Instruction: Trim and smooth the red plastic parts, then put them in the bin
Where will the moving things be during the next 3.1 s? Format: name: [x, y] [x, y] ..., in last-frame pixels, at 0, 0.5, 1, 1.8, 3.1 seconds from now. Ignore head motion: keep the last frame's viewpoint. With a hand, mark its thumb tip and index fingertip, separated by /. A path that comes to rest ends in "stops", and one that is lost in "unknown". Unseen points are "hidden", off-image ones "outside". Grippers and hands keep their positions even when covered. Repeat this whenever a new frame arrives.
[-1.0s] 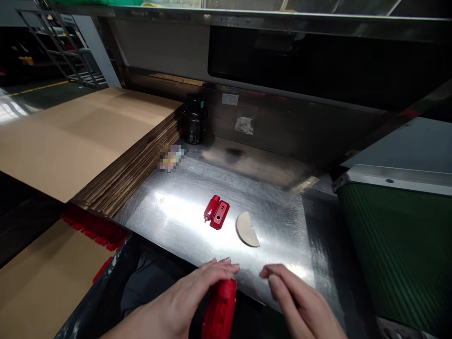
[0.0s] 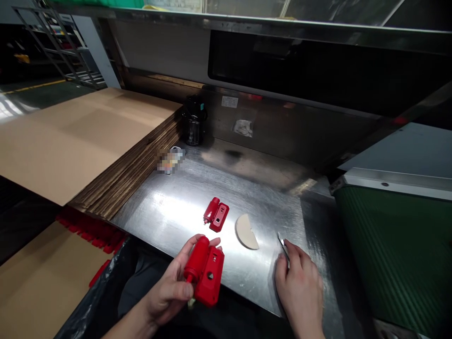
red plastic part: [205, 270] [197, 261] [194, 252] [197, 249] [193, 247]
metal trimming knife: [284, 249] [286, 254] [300, 273] stops
beige half-round pad: [246, 233] [246, 233] [244, 232] [229, 268] [214, 265]
left hand: [188, 290]/[203, 237] [183, 272]/[190, 235] [187, 257]/[190, 233] [205, 269]/[191, 230] [203, 267]/[189, 232]
right hand: [284, 257]/[285, 243] [283, 257]/[288, 245] [255, 246]/[256, 239] [225, 267]/[225, 269] [214, 263]/[214, 264]

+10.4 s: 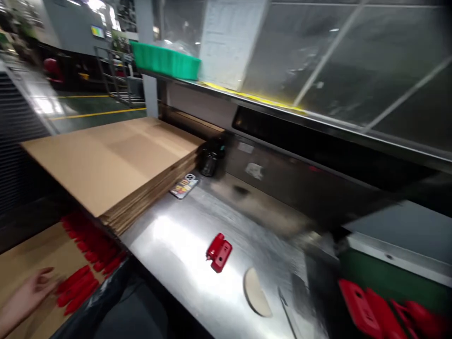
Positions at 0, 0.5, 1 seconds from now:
red plastic part: [369, 311] [369, 311] [299, 287]
red plastic part: [427, 323] [427, 323] [354, 329]
red plastic sprue: [400, 318] [400, 318] [328, 308]

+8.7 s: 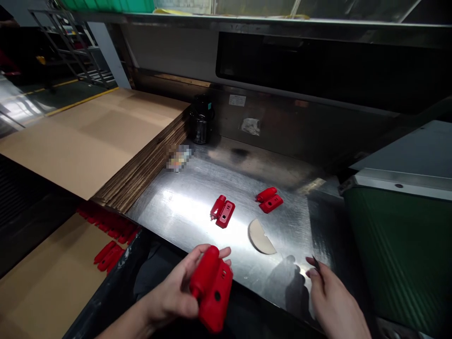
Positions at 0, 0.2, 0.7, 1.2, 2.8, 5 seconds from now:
red plastic part: [212, 286] [209, 266] [205, 247] [198, 243] [194, 240] [205, 242]
metal trimming knife: [316, 266] [309, 250] [303, 265] stops
beige half-round pad: [260, 237] [260, 237] [258, 239] [219, 264] hidden hidden
left hand: [195, 321]/[216, 250] [191, 270]/[212, 240] [203, 266]/[197, 222] [208, 265]/[186, 223] [200, 258]/[185, 221] [208, 258]/[193, 224]
right hand: [312, 265]/[308, 258] [306, 251]/[305, 245] [256, 242]/[260, 241] [220, 263]/[221, 260] unknown

